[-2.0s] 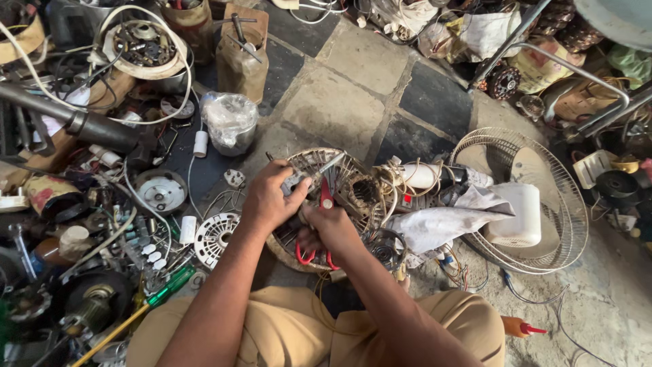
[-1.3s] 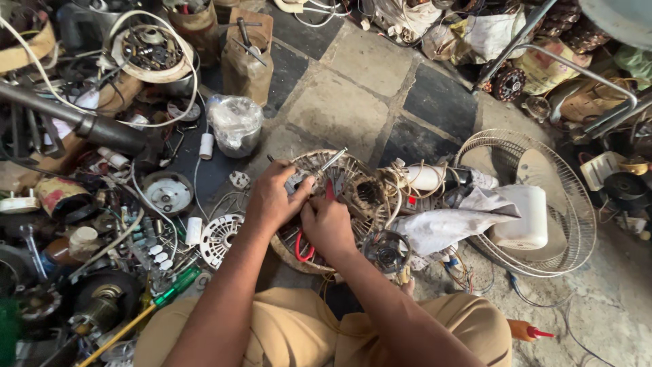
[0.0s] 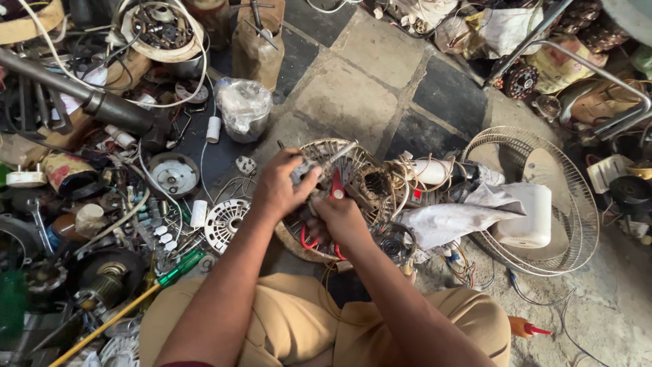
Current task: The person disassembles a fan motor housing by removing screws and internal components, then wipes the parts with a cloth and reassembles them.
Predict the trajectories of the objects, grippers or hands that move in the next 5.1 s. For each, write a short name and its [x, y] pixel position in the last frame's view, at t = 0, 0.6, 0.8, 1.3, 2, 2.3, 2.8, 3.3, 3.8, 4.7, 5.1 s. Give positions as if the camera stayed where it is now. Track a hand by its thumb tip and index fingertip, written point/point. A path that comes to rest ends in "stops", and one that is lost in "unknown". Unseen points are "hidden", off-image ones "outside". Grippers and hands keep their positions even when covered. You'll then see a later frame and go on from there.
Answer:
grey metal motor end cover with pivot pin: [305, 170] [304, 169] [304, 169] [302, 169] [300, 169] [309, 172] [304, 169] [290, 157] [297, 153] [315, 155] [334, 161]
brass-coloured rotor with steel shaft: [318, 203] [317, 203] [323, 213] [322, 217] [321, 220] [324, 195] [319, 199] [323, 218] [340, 202] [325, 168] [332, 178]
left hand: [317, 170]/[304, 163] [317, 168]/[304, 161] [318, 169]/[305, 164] [318, 171]/[307, 164] [314, 169]/[303, 161] [323, 172]/[308, 161] [317, 168]/[308, 158] [302, 156]/[291, 143] [308, 151]/[300, 137] [286, 146]/[322, 153] [308, 148]/[327, 161]
right hand: [316, 199]/[311, 216] [313, 202]/[317, 210] [321, 209]/[321, 228] [320, 216]/[324, 230] [321, 208]/[314, 228] [310, 194]/[314, 197] [312, 196]/[316, 202] [329, 211]/[320, 226] [323, 210]/[337, 181] [313, 206]/[342, 153] [315, 185]/[328, 167]

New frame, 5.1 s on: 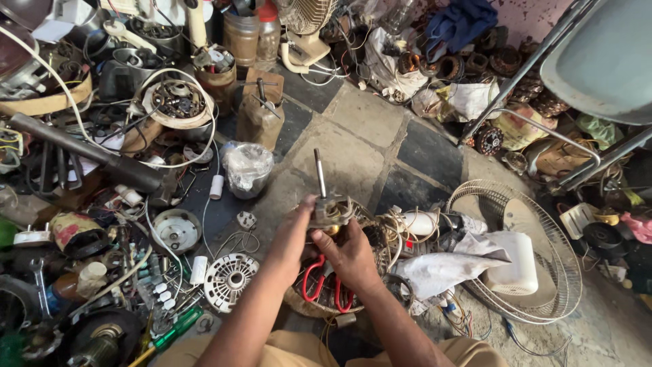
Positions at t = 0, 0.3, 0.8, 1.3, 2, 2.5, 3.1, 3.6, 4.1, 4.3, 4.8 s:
grey metal motor end cover with pivot pin: [331, 212] [319, 206] [306, 198] [214, 168] [277, 185] [304, 196] [326, 204] stops
brass-coloured rotor with steel shaft: [330, 227] [331, 221] [325, 226] [337, 271] [332, 230] [330, 214] [335, 219] stops
left hand: [308, 201]/[324, 212] [329, 219]/[310, 199] [309, 206]/[312, 194] [175, 169]/[233, 159] [242, 174]/[294, 180] [291, 191]/[305, 191] [317, 211]/[323, 191] [310, 205]/[326, 193] stops
right hand: [315, 234]/[326, 218] [319, 236]/[329, 221] [320, 235]/[317, 220] [333, 284]/[330, 261] [318, 249]/[341, 213] [320, 227]/[332, 203] [339, 218]/[326, 220] [337, 217]/[326, 224] stops

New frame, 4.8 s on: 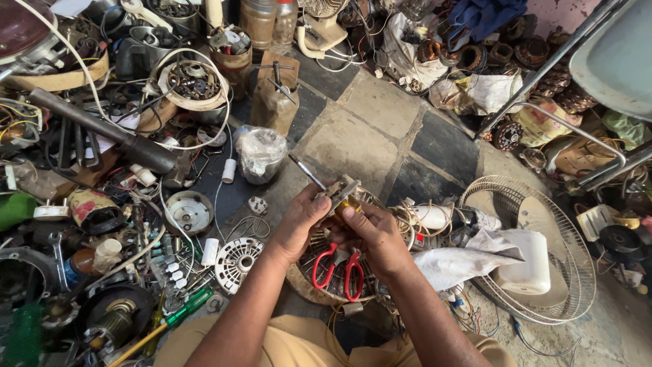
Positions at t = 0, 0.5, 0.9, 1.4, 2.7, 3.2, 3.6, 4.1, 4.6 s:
grey metal motor end cover with pivot pin: [339, 193] [345, 188] [335, 188] [339, 188] [336, 191] [341, 186] [328, 195] [351, 199] [360, 204]
left hand: [325, 200]/[338, 182] [311, 186]/[320, 190] [327, 208]/[335, 190] [323, 198]/[339, 186] [318, 193]/[340, 194] [325, 196]/[335, 199] [316, 207]/[329, 195] [345, 215]/[346, 203] [351, 221]/[357, 198]
right hand: [351, 209]/[337, 215] [369, 190]/[349, 205] [358, 194]/[338, 211] [358, 195]/[339, 211] [356, 194]/[339, 210] [359, 192]/[345, 214] [351, 195]/[336, 210] [376, 199]/[353, 213] [377, 201]/[355, 223]

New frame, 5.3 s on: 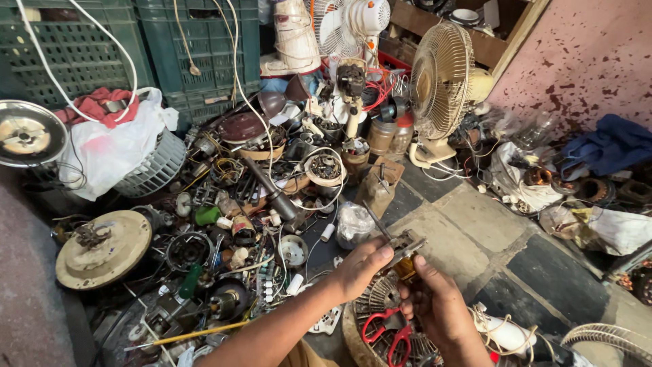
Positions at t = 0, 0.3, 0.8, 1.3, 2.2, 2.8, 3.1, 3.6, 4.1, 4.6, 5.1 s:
grey metal motor end cover with pivot pin: [400, 251] [402, 250] [397, 245] [399, 246] [347, 251] [358, 258] [360, 258] [363, 258] [378, 276] [355, 245] [360, 254]
brass-coloured rotor with steel shaft: [405, 268] [407, 266] [403, 262] [403, 262] [412, 327] [404, 301] [402, 300] [396, 298] stops
left hand: [387, 252]/[410, 252] [389, 250]/[408, 246] [384, 247]/[402, 244] [384, 249]/[403, 240] [327, 244]/[355, 252] [337, 250]/[373, 263] [339, 250]/[374, 261] [341, 250]/[376, 264] [365, 268]/[385, 275] [335, 243]/[368, 246] [341, 250]/[368, 251]
right hand: [423, 258]/[406, 273] [425, 258]/[406, 271] [421, 252]/[402, 265] [422, 253]/[402, 265] [406, 326]/[407, 326] [389, 296]/[412, 303] [391, 297]/[410, 299] [391, 311]/[411, 299] [403, 264]/[391, 270] [425, 299]/[421, 303] [412, 339]/[415, 327]

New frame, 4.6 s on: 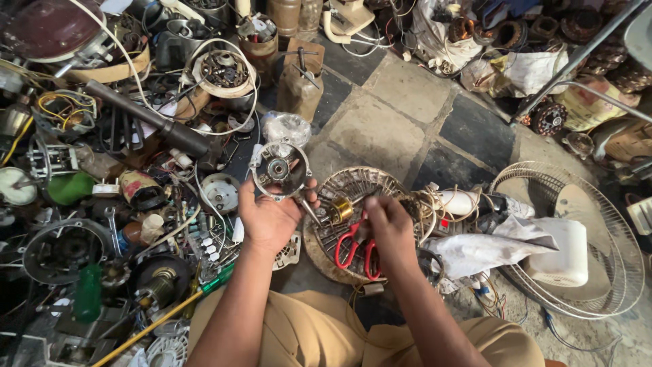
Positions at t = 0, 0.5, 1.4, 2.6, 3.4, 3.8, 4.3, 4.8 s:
grey metal motor end cover with pivot pin: [279, 169] [288, 178] [291, 171] [308, 186] [286, 181] [265, 175] [258, 170] [288, 157]
oil bottle with red nozzle: [554, 364] [554, 364] [554, 364] [554, 364] [554, 364] [554, 364] [543, 352] [572, 328]
left hand: [253, 174]/[297, 165] [263, 180]/[297, 170] [262, 174]/[300, 161] [306, 182]/[303, 173] [286, 194]/[285, 165] [280, 190]/[271, 168] [256, 175]/[273, 177] [256, 167]/[276, 169]
right hand: [371, 203]/[366, 207] [362, 242]/[362, 229] [335, 214]/[325, 229] [328, 213]/[337, 199] [354, 201]/[357, 191] outside [522, 348]/[548, 357] [571, 322]/[578, 322]

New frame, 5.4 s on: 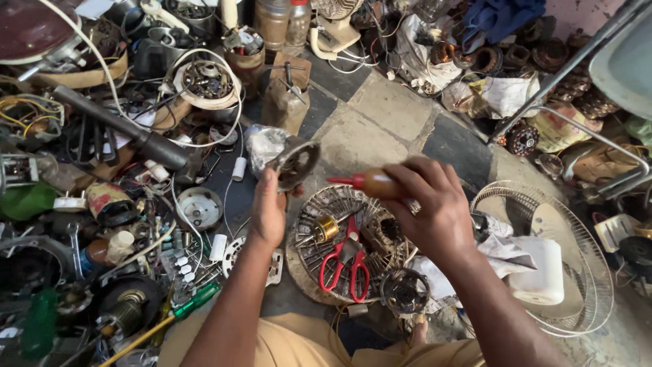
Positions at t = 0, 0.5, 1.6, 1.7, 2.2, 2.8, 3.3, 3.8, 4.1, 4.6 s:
grey metal motor end cover with pivot pin: [295, 165] [303, 164] [307, 165] [307, 164] [289, 157] [283, 155] [284, 168] [333, 169] [336, 177] [283, 176]
oil bottle with red nozzle: [382, 183] [342, 167] [346, 166] [346, 170] [499, 242] outside outside outside outside hidden
left hand: [264, 173]/[293, 160] [273, 171]/[304, 160] [276, 171]/[306, 159] [276, 171]/[306, 159] [254, 164]/[286, 148] [276, 168]/[276, 152] [303, 182]/[293, 163] [335, 167]/[327, 157] [334, 171]/[340, 161] [279, 168]/[284, 158]
right hand: [388, 204]/[394, 167] [359, 183]/[346, 150] [358, 180]/[348, 151] [357, 184]/[348, 154] [496, 250]/[514, 236] [512, 364]/[525, 364] outside [414, 231]/[426, 211] [349, 204]/[347, 213] [327, 191]/[316, 197]

